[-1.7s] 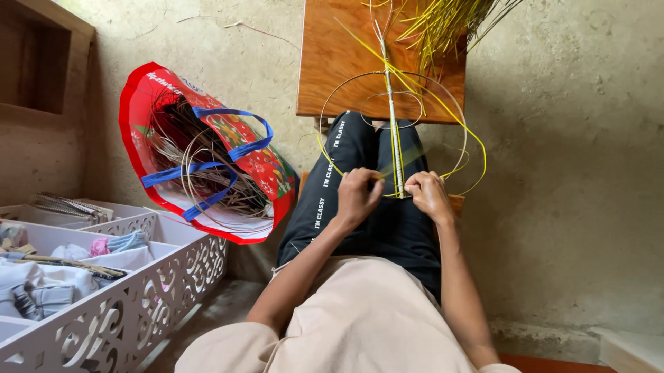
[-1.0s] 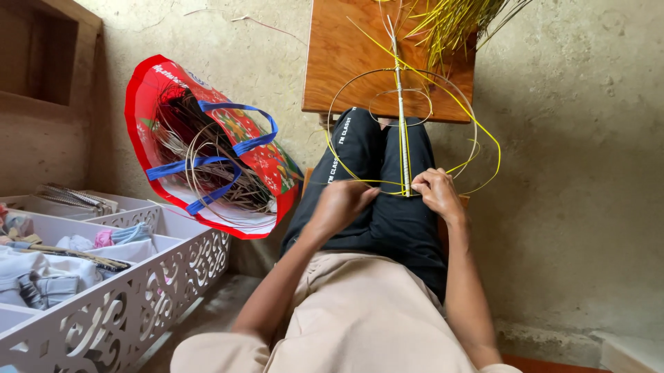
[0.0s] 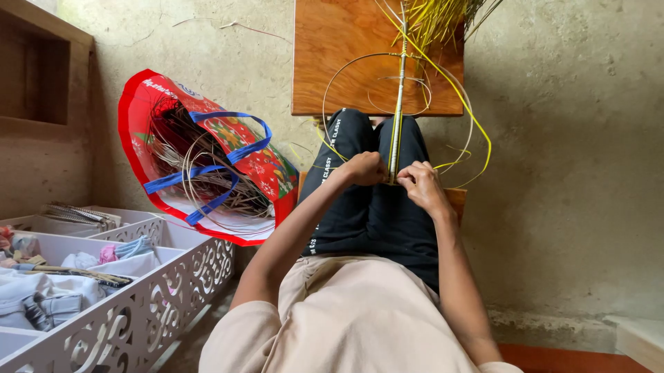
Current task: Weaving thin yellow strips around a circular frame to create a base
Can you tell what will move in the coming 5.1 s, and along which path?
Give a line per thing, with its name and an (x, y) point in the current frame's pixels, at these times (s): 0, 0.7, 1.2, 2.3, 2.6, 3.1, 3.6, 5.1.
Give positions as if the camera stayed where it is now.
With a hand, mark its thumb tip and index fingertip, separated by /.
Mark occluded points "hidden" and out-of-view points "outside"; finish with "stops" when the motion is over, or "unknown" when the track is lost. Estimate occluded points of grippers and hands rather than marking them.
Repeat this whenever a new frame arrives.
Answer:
circular hoop frame with central spine: (397, 119) (392, 118) (386, 119) (392, 109) (393, 106) (391, 112) stops
thin yellow strip: (465, 153) (458, 156) (455, 186) (398, 178) stops
thin yellow strip: hidden hidden hidden hidden outside (410, 208) (408, 211) (517, 214)
left hand: (387, 177)/(386, 177) (387, 175)/(383, 177) (380, 175)/(378, 177) (384, 160)/(384, 150) (390, 146)/(392, 137) (411, 134)/(423, 128) (402, 213)/(407, 209) (391, 164)/(391, 163)
right hand: (397, 179)/(398, 178) (401, 184)/(399, 180) (477, 192)/(477, 189) (430, 18)/outside (428, 0)/(426, 2) (391, 159)/(387, 157) (410, 203)/(418, 222) (472, 172)/(473, 155)

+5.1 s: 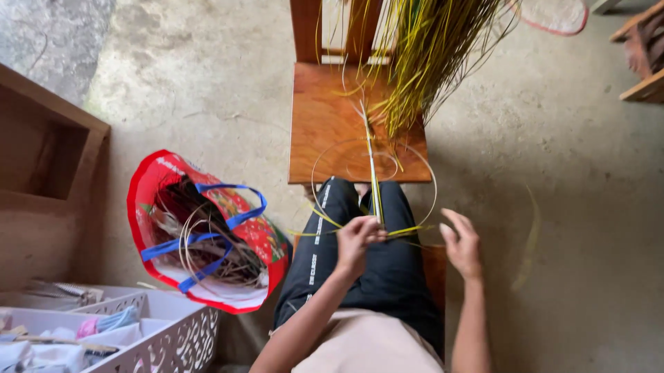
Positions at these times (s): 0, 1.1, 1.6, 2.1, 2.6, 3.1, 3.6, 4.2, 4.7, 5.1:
thin yellow strip: (488, 259) (451, 232) (448, 232) (444, 232) (442, 230) (443, 228) (446, 230) (449, 232) (430, 233) (351, 219)
left hand: (376, 221)/(376, 220) (368, 219)/(367, 213) (376, 216)/(376, 213) (373, 216)/(375, 213) (372, 220)/(371, 215) (372, 226)/(371, 222) (371, 230)/(371, 225) (368, 226)/(372, 226) (348, 213)/(346, 216) (287, 198)/(282, 192)
right hand: (445, 226)/(443, 212) (397, 220)/(394, 216) (390, 223)/(386, 219) (383, 221)/(380, 217) (377, 223)/(373, 219) (377, 223)/(376, 224) (374, 224)/(375, 223) (372, 223)/(376, 225) (372, 215)/(376, 225) (375, 213)/(379, 223)

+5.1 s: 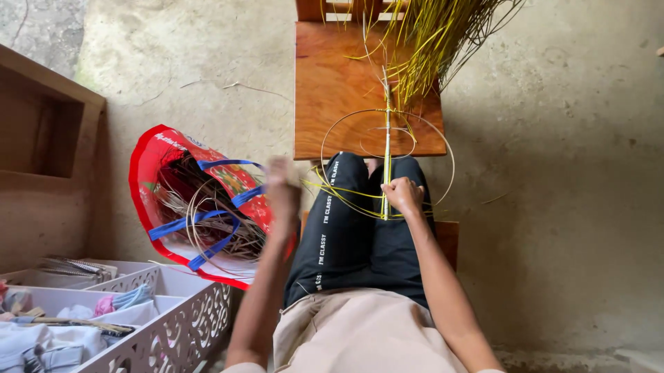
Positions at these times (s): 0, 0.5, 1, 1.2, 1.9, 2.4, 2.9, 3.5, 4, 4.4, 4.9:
thin yellow strip: (358, 193) (344, 178) (313, 170) (310, 169) (400, 202) (403, 199) (410, 165) (411, 207) (432, 222) (412, 239) (418, 249)
left hand: (290, 172)/(285, 166) (386, 193)/(378, 200) (238, 145)/(240, 150) (278, 153)/(248, 152) (389, 196)/(381, 203) (338, 174)/(345, 169) (407, 175)/(412, 170) (421, 203)/(417, 208) (391, 254)/(388, 255) (437, 136)/(441, 152) (444, 152)/(446, 172)
right hand: (383, 185)/(387, 195) (384, 184)/(390, 195) (385, 183)/(391, 194) (384, 183)/(390, 193) (398, 207)/(392, 205) (458, 192)/(454, 188) (392, 192)/(391, 203) (445, 182)/(424, 165) (510, 156)/(492, 149) (420, 184)/(406, 185) (422, 182)/(410, 190)

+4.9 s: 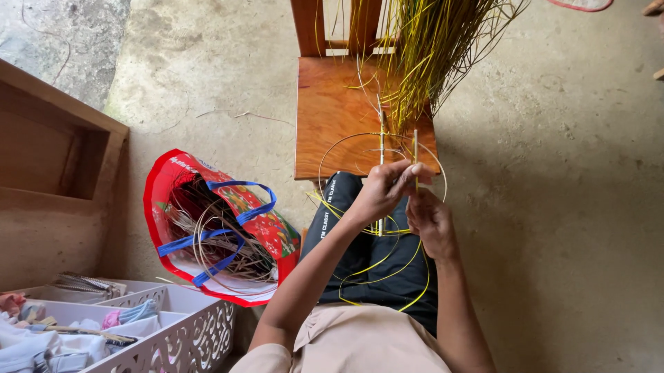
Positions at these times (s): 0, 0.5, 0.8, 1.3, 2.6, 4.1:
circular hoop frame with central spine: (382, 182) (382, 182) (382, 182) (393, 189) (392, 193) (390, 186)
thin yellow strip: (410, 259) (377, 243) (402, 252) (411, 237) (454, 231) (385, 243)
left hand: (427, 165)/(431, 184) (416, 171)/(425, 190) (376, 106)/(391, 122) (396, 228)/(386, 226) (378, 219)/(379, 223) (385, 247)/(377, 229)
right hand: (413, 196)/(402, 204) (465, 165)/(454, 134) (405, 212)/(392, 211) (446, 174)/(428, 190) (500, 197)/(537, 185) (391, 236)/(389, 236)

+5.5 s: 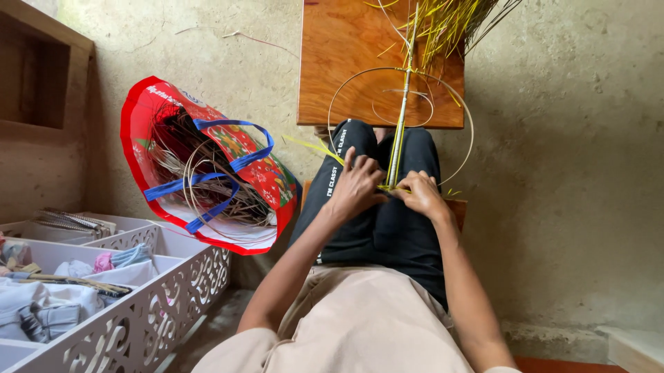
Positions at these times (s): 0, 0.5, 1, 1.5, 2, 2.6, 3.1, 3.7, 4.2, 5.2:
thin yellow strip: hidden hidden outside (484, 44) (470, 53) (514, 184) (477, 179) (501, 176) (543, 247) (447, 181)
right hand: (391, 193)/(396, 191) (458, 79)/(457, 80) (472, 17)/(464, 24) (436, 131)/(433, 144) (411, 177)/(410, 184) (496, 202)/(520, 200) (420, 200)/(412, 200) (462, 182)/(456, 186) (488, 203)/(500, 190) (407, 184)/(408, 186)

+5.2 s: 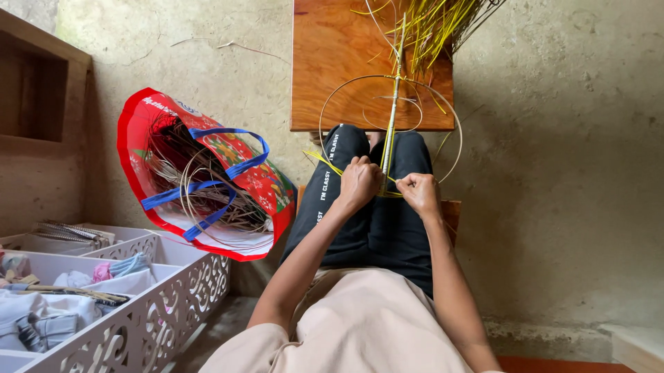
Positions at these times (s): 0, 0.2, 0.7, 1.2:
thin yellow strip: (436, 178) (436, 179) (362, 170) (385, 181)
left hand: (379, 174)/(378, 176) (381, 178)/(381, 177) (273, 141)/(271, 139) (382, 172)/(374, 173)

